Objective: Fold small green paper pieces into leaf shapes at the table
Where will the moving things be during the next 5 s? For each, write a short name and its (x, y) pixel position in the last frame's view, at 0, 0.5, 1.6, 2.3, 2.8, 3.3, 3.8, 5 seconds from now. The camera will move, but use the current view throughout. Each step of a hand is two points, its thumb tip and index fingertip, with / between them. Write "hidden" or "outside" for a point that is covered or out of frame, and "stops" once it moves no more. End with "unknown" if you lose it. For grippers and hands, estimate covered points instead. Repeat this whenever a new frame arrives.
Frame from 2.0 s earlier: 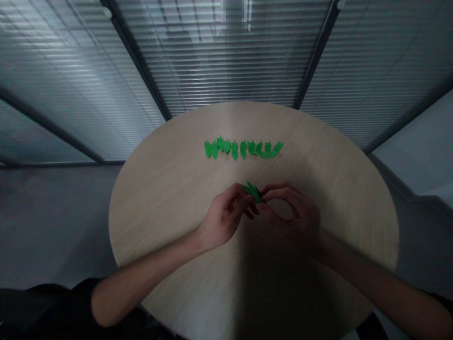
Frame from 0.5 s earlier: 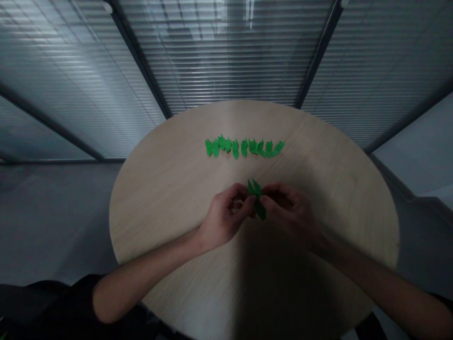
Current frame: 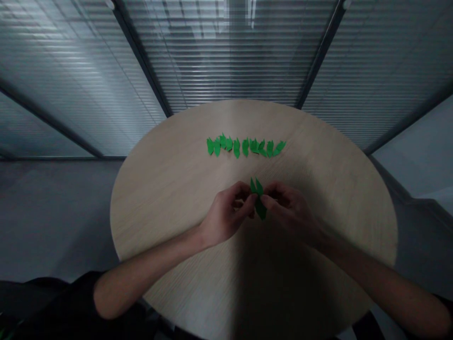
left hand: (258, 197)/(255, 202) (256, 193)/(255, 199) (259, 195)/(256, 202) (259, 196)/(256, 201) (262, 202)/(261, 209) (264, 205)/(260, 212) (266, 210)/(264, 217) (266, 210)/(263, 220)

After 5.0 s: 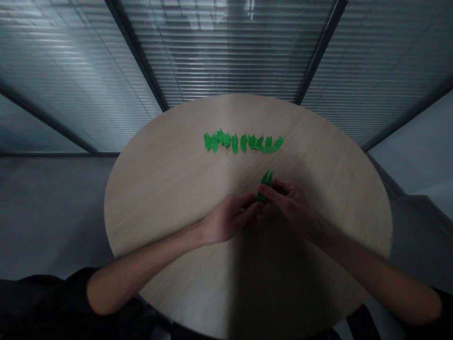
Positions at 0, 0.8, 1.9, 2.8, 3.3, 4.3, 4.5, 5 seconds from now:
left hand: (264, 205)/(261, 216) (265, 201)/(266, 211) (249, 188)/(248, 185) (256, 198)/(254, 197) (257, 196)/(252, 196) (249, 199)/(254, 196) (248, 199)/(254, 197) (252, 198)/(253, 198)
right hand: (257, 186)/(261, 196) (258, 188)/(262, 198) (261, 191)/(263, 190) (261, 197)/(262, 197) stops

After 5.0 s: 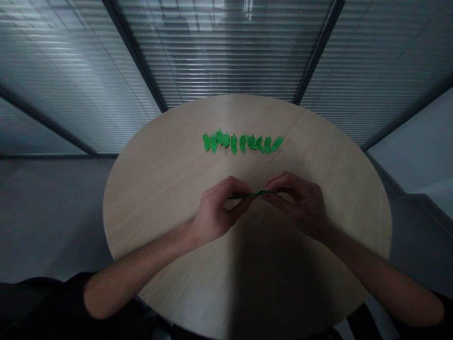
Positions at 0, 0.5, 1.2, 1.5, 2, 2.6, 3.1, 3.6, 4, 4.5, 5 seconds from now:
green folded paper piece: (258, 194) (257, 195) (257, 198) (258, 200) (257, 198) (259, 200) (258, 200) (261, 208) (254, 200) (257, 194) (256, 201)
left hand: (252, 199)/(252, 199) (252, 200)/(251, 199) (254, 202)/(255, 200) (254, 205)/(256, 201) (251, 202)/(254, 201) (249, 206)/(257, 203) (245, 206)/(255, 203) (247, 217)/(255, 214) (241, 205)/(249, 213) (253, 214)/(253, 215) (260, 202)/(251, 206)
right hand: (263, 195)/(268, 196) (264, 196)/(265, 199) (262, 201)/(264, 202) (263, 203)/(263, 203) (261, 203)/(263, 198) (265, 204)/(270, 208) (261, 208)/(266, 201) (266, 209)/(269, 216) (266, 204)/(274, 191) (257, 201)/(261, 205) (256, 201)/(259, 203)

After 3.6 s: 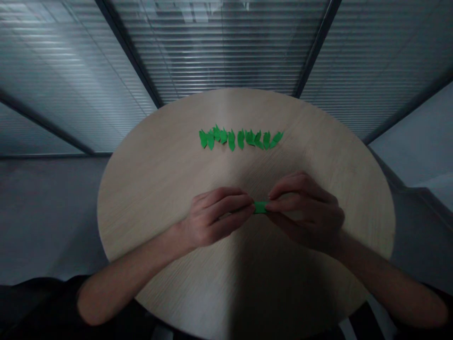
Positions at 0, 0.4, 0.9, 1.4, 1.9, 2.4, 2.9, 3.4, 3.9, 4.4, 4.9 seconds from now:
green folded paper piece: (259, 207) (253, 199) (255, 192) (255, 199) (256, 204) (256, 210) (258, 212) (257, 211) (255, 206) (258, 193) (257, 192)
left hand: (245, 216)/(254, 214) (239, 204)/(247, 212) (251, 213)/(252, 214) (259, 201)/(250, 204) (260, 200)/(252, 197) (257, 197)/(248, 199) (255, 189)/(246, 199) (260, 192)/(250, 197) (256, 181)/(249, 196) (260, 200)/(256, 207) (259, 199)/(257, 209)
right hand: (265, 208)/(267, 215) (264, 203)/(273, 189) (255, 200)/(260, 204) (254, 200)/(257, 202) (251, 203)/(256, 204) (250, 203)/(251, 208) (253, 201)/(251, 208) (252, 200)/(250, 206) (252, 199)/(251, 205) (258, 185)/(257, 191) (255, 188)/(255, 193)

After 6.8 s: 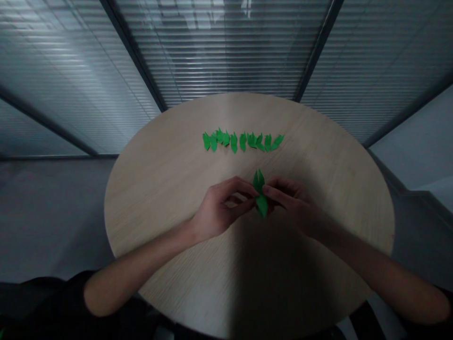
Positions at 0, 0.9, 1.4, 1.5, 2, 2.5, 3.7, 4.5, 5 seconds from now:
left hand: (256, 202)/(257, 198) (258, 195)/(250, 196) (258, 208)/(251, 202) (259, 207)/(252, 201) (256, 202)/(253, 186) (254, 197)/(253, 172) (251, 194)/(253, 191) (253, 195)/(255, 194) (250, 201)/(260, 193)
right hand: (261, 188)/(262, 197) (259, 192)/(259, 200) (260, 190)/(262, 198) (261, 190)/(262, 198) (261, 193)/(261, 195) (255, 204)/(254, 204) (256, 195)/(254, 211) (256, 196)/(255, 198) (257, 194)/(257, 197)

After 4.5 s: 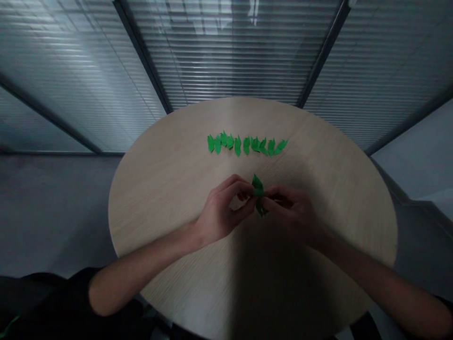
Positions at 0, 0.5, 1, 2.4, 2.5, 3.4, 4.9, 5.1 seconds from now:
left hand: (256, 199)/(257, 198) (253, 204)/(263, 197) (251, 209)/(268, 203) (251, 202)/(261, 195) (254, 195)/(255, 194) (261, 196)/(259, 201) stops
right hand: (258, 200)/(257, 202) (260, 198)/(259, 201) (262, 198)/(261, 202) (265, 190)/(263, 195) (265, 192)/(263, 197) (263, 196)/(261, 202) stops

